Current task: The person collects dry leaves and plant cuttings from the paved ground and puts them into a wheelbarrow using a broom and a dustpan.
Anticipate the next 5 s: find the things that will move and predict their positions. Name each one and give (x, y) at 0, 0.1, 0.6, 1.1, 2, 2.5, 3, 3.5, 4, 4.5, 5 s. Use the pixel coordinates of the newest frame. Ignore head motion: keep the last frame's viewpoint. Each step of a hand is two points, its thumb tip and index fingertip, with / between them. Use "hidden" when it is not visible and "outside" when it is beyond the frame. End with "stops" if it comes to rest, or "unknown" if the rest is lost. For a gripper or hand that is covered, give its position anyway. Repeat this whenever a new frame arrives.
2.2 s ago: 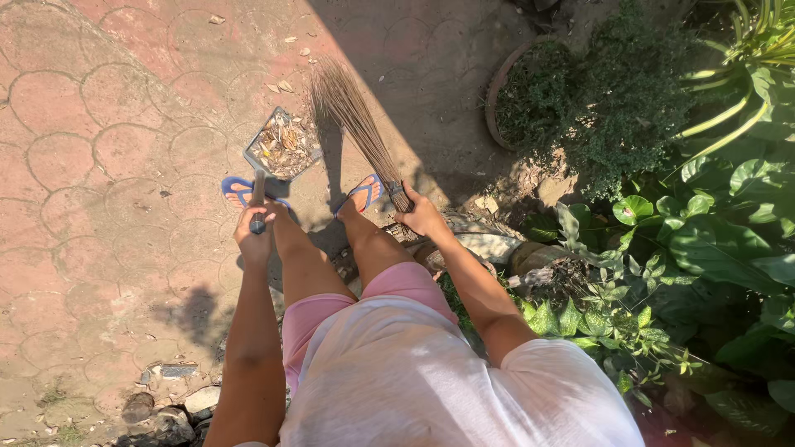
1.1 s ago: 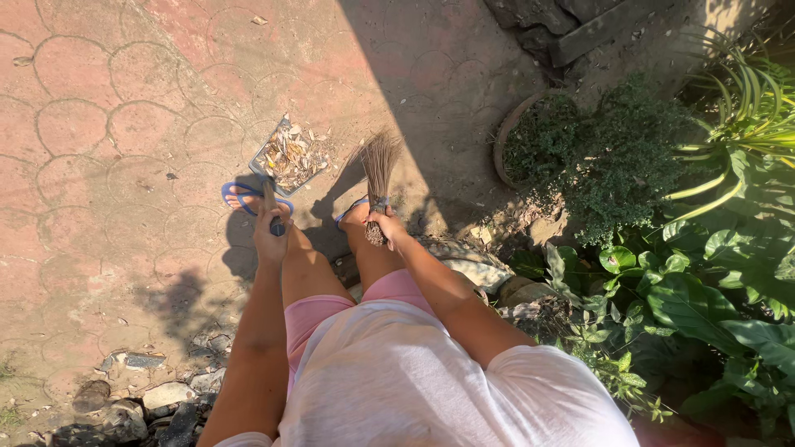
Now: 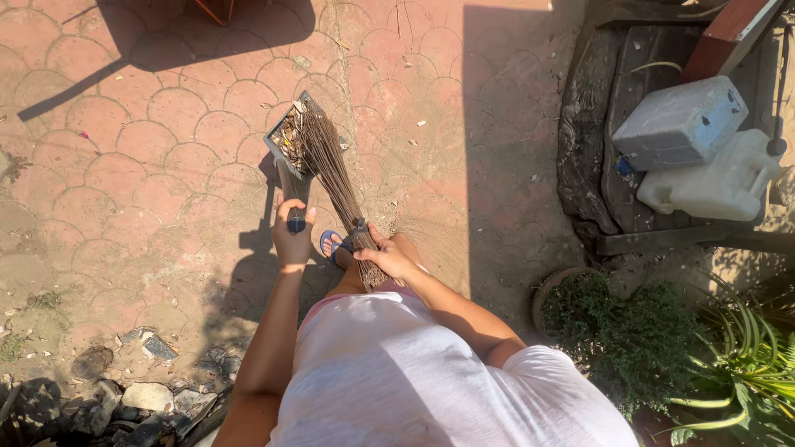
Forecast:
brown stick broom: (338, 186) (310, 163) outside outside (492, 216) (638, 195) (592, 200) (607, 230) (599, 197) (513, 205) (470, 134)
gray long-handled dustpan: (296, 139) (254, 101) outside outside (435, 107) (557, 173) (571, 176) (560, 186) (533, 182) (472, 182) (411, 155)
left hand: (315, 212)/(301, 206) (285, 191)/(271, 187) outside outside (394, 192)/(399, 186) (534, 203)/(536, 197) (565, 208)/(563, 197) (552, 216)/(553, 209) (518, 213)/(515, 205) (464, 213)/(460, 207) (409, 190)/(405, 184)
right hand: (359, 257)/(371, 221) (340, 247)/(351, 204) (243, 4)/outside (310, 22)/outside (483, 238)/(478, 240) (632, 214)/(635, 217) (600, 240)/(598, 229) (602, 251)/(603, 252) (602, 232)/(605, 226) (552, 241)/(544, 231) (471, 169)/(474, 164)

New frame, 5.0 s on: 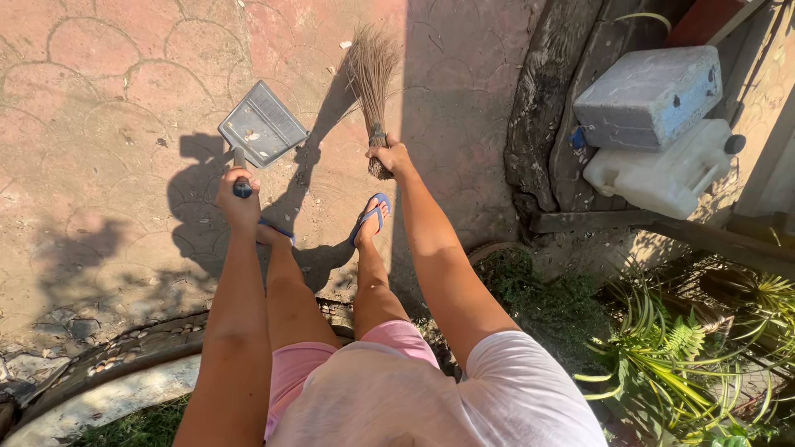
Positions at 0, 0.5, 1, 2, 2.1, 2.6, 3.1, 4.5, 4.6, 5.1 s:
brown stick broom: (374, 97) (279, 172) (100, 237) (181, 298) (233, 301) (22, 365) outside outside outside outside
gray long-handled dustpan: (261, 127) (136, 153) outside outside outside outside outside outside outside outside
left hand: (258, 184)/(247, 177) (127, 242)/(110, 235) outside (7, 360)/outside outside outside outside outside outside outside
right hand: (368, 153)/(380, 142) (323, 254)/(341, 219) (139, 298)/(166, 259) (233, 361)/(248, 328) (245, 357)/(261, 337) (45, 421)/(68, 398) outside outside outside outside

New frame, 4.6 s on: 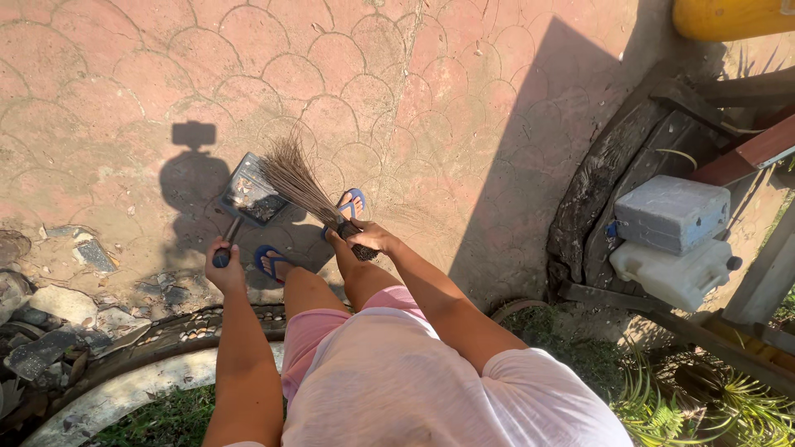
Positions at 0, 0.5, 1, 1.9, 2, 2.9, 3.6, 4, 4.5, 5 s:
brown stick broom: (311, 195) (436, 25) outside outside outside outside outside outside outside outside
gray long-handled dustpan: (256, 191) (283, 36) outside outside outside outside outside outside outside outside
left hand: (235, 244)/(227, 242) (249, 129)/(240, 125) outside outside outside outside outside outside outside outside
right hand: (349, 244)/(348, 226) (435, 106)/(454, 92) outside outside outside outside outside outside outside outside

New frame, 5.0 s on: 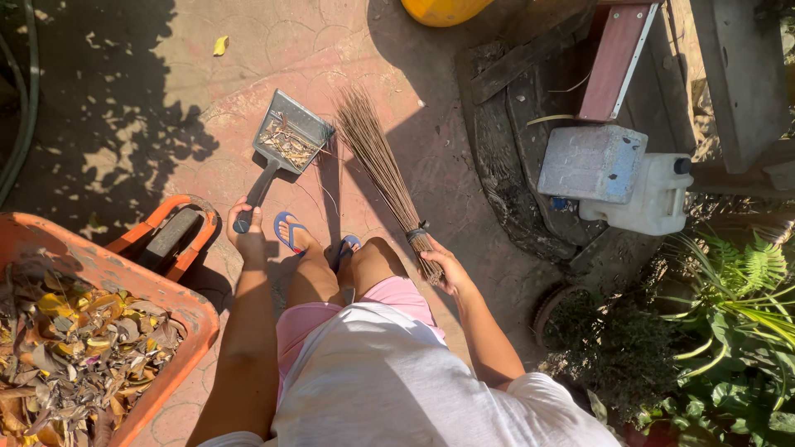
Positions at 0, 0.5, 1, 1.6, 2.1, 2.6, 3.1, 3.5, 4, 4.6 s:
brown stick broom: (385, 180) (541, 162) (528, 82) (525, 62) (511, 51) (512, 75) outside outside (241, 17) (327, 155)
gray long-handled dustpan: (289, 137) (441, 38) (492, 17) (497, 12) (489, 9) (466, 18) outside (228, 16) (176, 71) (274, 182)
left hand: (257, 206)/(248, 205) (399, 73)/(397, 66) (469, 41)/(470, 31) (478, 37)/(479, 25) (470, 39)/(471, 27) (445, 51)/(445, 40) (349, 57)/(339, 53) (245, 71)/(230, 70) (219, 113)/(204, 114) (321, 199)/(315, 207)
right hand: (424, 254)/(421, 237) (549, 152)/(543, 157) (527, 111)/(522, 114) (546, 105)/(543, 101) (523, 99)/(524, 87) (513, 106)/(516, 108) (491, 53)/(484, 22) outside (313, 5)/outside (383, 148)/(377, 143)

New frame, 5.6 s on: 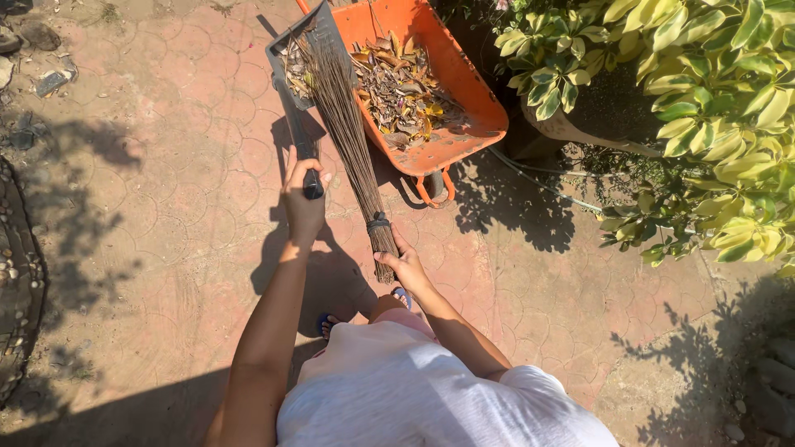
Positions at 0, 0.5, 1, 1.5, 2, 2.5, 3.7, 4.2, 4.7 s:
brown stick broom: (354, 155) (433, 70) outside outside outside outside outside outside outside
gray long-handled dustpan: (304, 62) outside outside outside outside outside outside outside (428, 14)
orange wheelbarrow: (404, 89) (404, 89) (404, 89) (404, 89) (404, 89) (404, 89) (404, 89) outside outside
left hand: (327, 175)/(319, 169) (336, 77)/(348, 74) outside outside outside outside outside outside outside
right hand: (378, 257)/(392, 225) (387, 151)/(419, 140) outside outside outside outside outside outside outside

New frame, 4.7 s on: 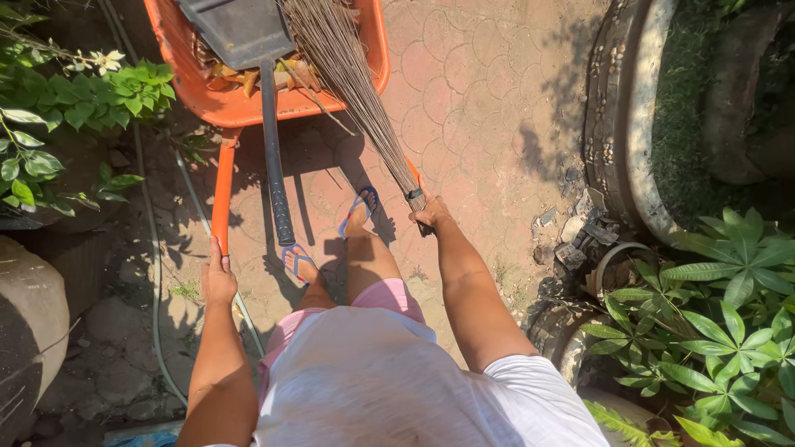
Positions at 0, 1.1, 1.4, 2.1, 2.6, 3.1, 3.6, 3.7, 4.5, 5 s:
brown stick broom: (363, 106) outside outside hidden hidden hidden hidden hidden hidden hidden
gray long-handled dustpan: (242, 27) outside outside outside outside outside outside outside hidden hidden
orange wheelbarrow: (271, 52) outside outside hidden hidden hidden hidden hidden hidden hidden
left hand: (226, 253)/(210, 229) outside outside outside outside unknown
right hand: (413, 219)/(424, 171) outside outside outside unknown

